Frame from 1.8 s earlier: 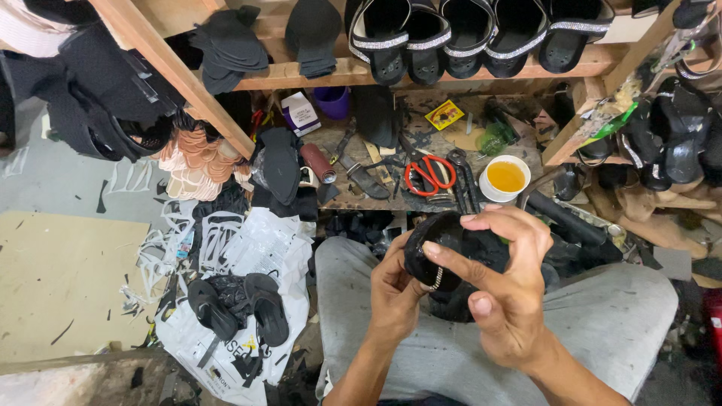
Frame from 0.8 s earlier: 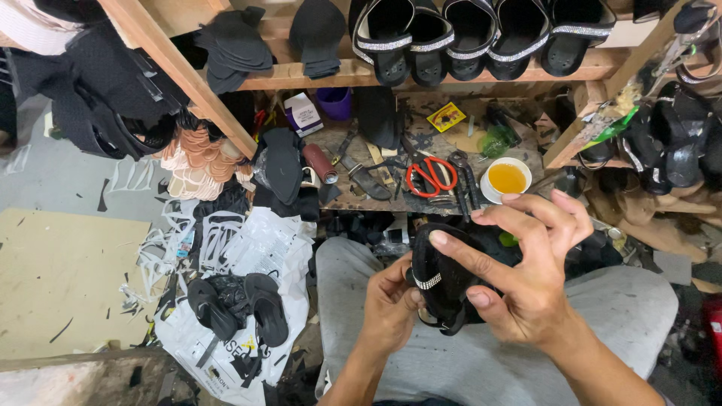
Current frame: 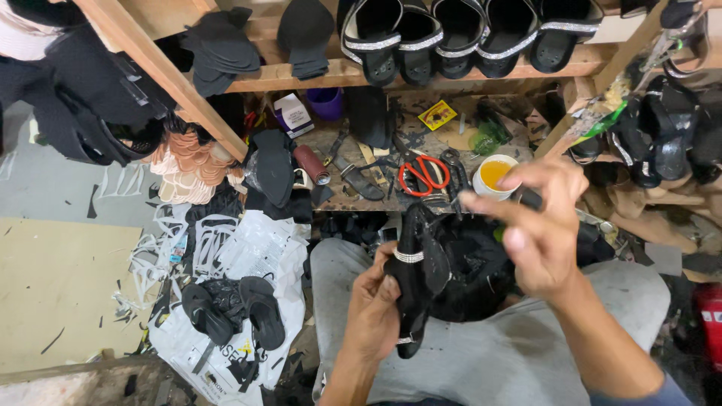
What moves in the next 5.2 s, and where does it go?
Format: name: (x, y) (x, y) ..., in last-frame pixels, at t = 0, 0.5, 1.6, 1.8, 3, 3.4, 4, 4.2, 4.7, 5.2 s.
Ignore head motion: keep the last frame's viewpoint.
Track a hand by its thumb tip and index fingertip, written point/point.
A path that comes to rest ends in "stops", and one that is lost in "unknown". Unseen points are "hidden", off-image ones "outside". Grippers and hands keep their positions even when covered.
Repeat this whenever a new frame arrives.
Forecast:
black pointed slingback shoe with rhinestone strap: (417, 274) (391, 278) (428, 287) (431, 291) (430, 298) (427, 296) (396, 248) (397, 259) (416, 297) (423, 297)
left hand: (392, 284)/(410, 260) (363, 276)/(381, 263) (398, 275)/(404, 287) (402, 276)/(407, 288) (401, 274)/(415, 278) (397, 271)/(415, 272) (414, 290)/(399, 255) (408, 299)/(401, 270) (387, 272)/(401, 276) (397, 280)/(411, 279)
right hand: (503, 225)/(480, 199) (484, 189)/(494, 178) (457, 281)/(441, 219) (453, 276)/(445, 215) (447, 296)/(436, 241) (444, 307)/(430, 262) (512, 164)/(509, 150) (487, 188)/(499, 168) (520, 199)/(504, 193) (460, 304)/(432, 234)

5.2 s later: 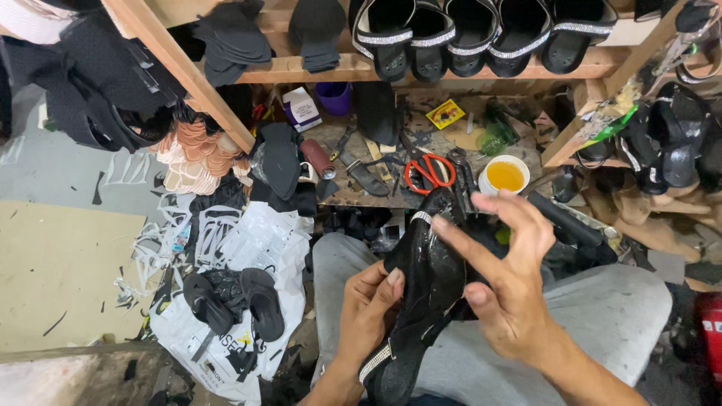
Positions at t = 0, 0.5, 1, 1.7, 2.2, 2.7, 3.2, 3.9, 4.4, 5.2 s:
black pointed slingback shoe with rhinestone strap: (423, 293) (428, 302) (423, 302) (414, 299) (414, 291) (415, 292) (428, 296) (450, 267) (456, 262) (459, 258)
left hand: (398, 275)/(411, 275) (400, 276)/(412, 276) (399, 271)/(413, 270) (390, 258)/(405, 264) (386, 255)/(400, 260) (388, 259)/(401, 268) (401, 282)/(414, 282) (393, 277)/(436, 259) (413, 289)/(439, 266) (412, 281)/(441, 264)
right hand: (460, 299)/(435, 229) (463, 295)/(437, 233) (449, 311)/(429, 249) (437, 323)/(424, 267) (434, 327)/(420, 285) (440, 322)/(424, 287) (467, 295)/(440, 258) (471, 245)/(499, 159) (482, 225)/(488, 162) (483, 217)/(475, 167)

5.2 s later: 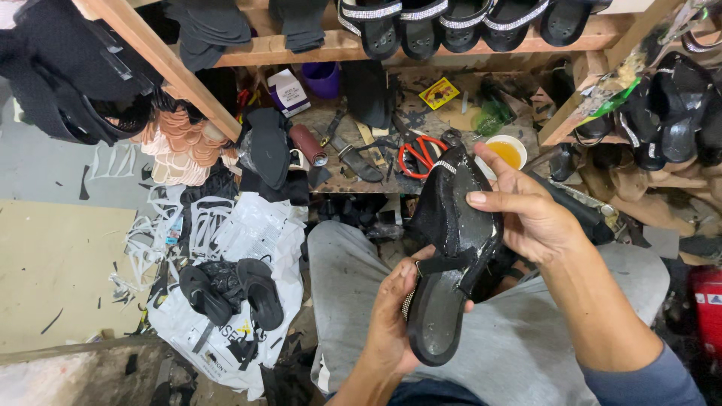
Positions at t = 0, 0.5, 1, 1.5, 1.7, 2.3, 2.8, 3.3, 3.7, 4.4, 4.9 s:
black pointed slingback shoe with rhinestone strap: (453, 244) (408, 233) (397, 225) (423, 215) (421, 218) (420, 219) (417, 218) (426, 220) stops
left hand: (406, 270)/(435, 249) (372, 259)/(386, 263) (366, 245)/(384, 244) (391, 242)/(409, 240) (389, 245)/(408, 244) (389, 244)/(405, 246) (384, 244)/(403, 241) (385, 245)/(407, 240) (390, 246)/(410, 243) (389, 247)/(403, 243) (391, 250)/(406, 253)
right hand: (478, 200)/(469, 148) (504, 160)/(508, 119) (511, 188)/(501, 176) (450, 266)/(431, 213) (444, 266)/(436, 211) (436, 271)/(426, 218) (433, 285)/(424, 234) (443, 314)/(424, 262) (445, 319)/(423, 280) (436, 295)/(425, 260) (444, 273)/(431, 241)

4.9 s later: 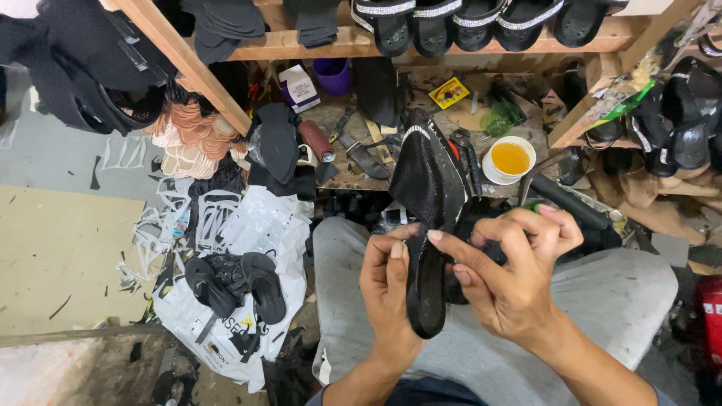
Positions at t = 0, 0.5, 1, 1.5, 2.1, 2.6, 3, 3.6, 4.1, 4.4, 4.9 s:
black pointed slingback shoe with rhinestone strap: (430, 219) (435, 222) (413, 223) (408, 214) (439, 202) (447, 206) (451, 208) (452, 232) (435, 200) (406, 219) (397, 270)
left hand: (397, 246)/(412, 250) (393, 244)/(415, 242) (378, 238)/(395, 241) (375, 229)/(389, 234) (395, 217)/(416, 222) (400, 217)/(416, 229) (405, 214)/(424, 223) (412, 222)/(429, 226) (356, 237)/(400, 196) (348, 211)/(364, 205) (352, 222)/(384, 214)
right hand: (448, 270)/(436, 238) (458, 251)/(446, 221) (533, 156)/(528, 134) (526, 185)/(513, 182) (439, 304)/(422, 244) (440, 303)/(422, 254) (441, 313)/(415, 272) (467, 298)/(449, 259) (507, 239)/(512, 154) (463, 263)/(461, 177) (504, 174)/(516, 160)

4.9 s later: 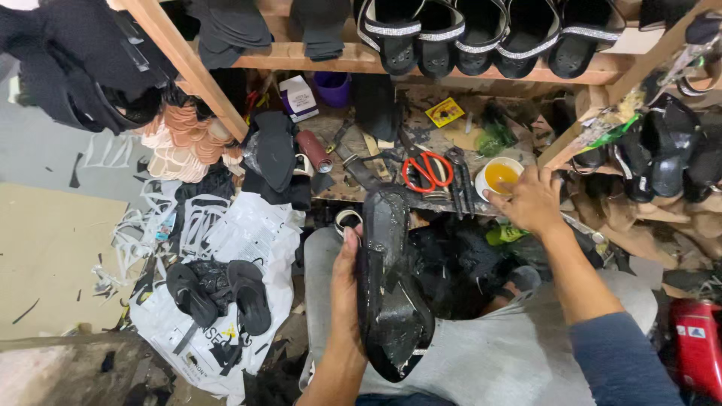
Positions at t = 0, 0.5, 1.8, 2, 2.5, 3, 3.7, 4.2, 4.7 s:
black pointed slingback shoe with rhinestone strap: (390, 282) (416, 295) (407, 291) (407, 293) (388, 288) (403, 267) (423, 278) outside outside
left hand: (347, 233)/(379, 226) (378, 240)/(405, 241) (376, 235)/(404, 239) (373, 228)/(406, 227) (363, 229)/(386, 225) (377, 215)/(401, 213) (404, 222)/(423, 228) outside outside
right hand: (493, 193)/(503, 180) (470, 251)/(441, 210) (470, 260)/(411, 251) (470, 255)/(412, 235) (512, 195)/(497, 171) (452, 292)/(413, 276) (588, 207)/(564, 173) (669, 218)/(675, 202) (635, 224)/(657, 212)

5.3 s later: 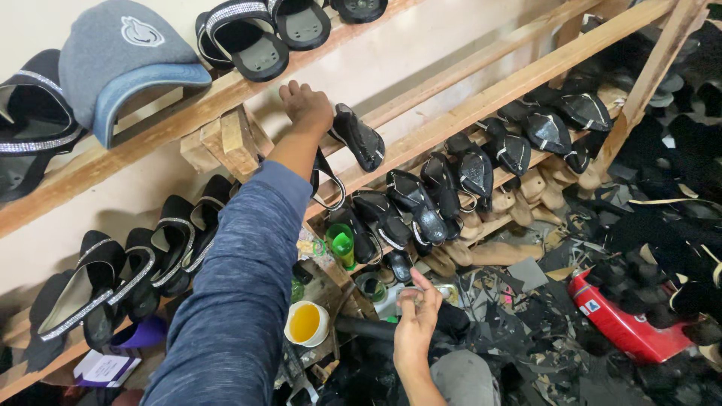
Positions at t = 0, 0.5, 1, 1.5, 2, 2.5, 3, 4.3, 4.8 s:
black pointed slingback shoe with rhinestone strap: (83, 289) (83, 289) (83, 289) (83, 289) (41, 391) outside outside outside outside
left hand: (326, 99)/(320, 93) (349, 88)/(351, 90) (237, 331)/(250, 312) (126, 325)/(85, 302) outside outside outside outside outside
right hand: (406, 297)/(413, 272) (405, 294)/(414, 273) (406, 290)/(411, 267) (377, 289)/(381, 265) outside/(275, 344) outside (273, 371)/(276, 328) outside outside

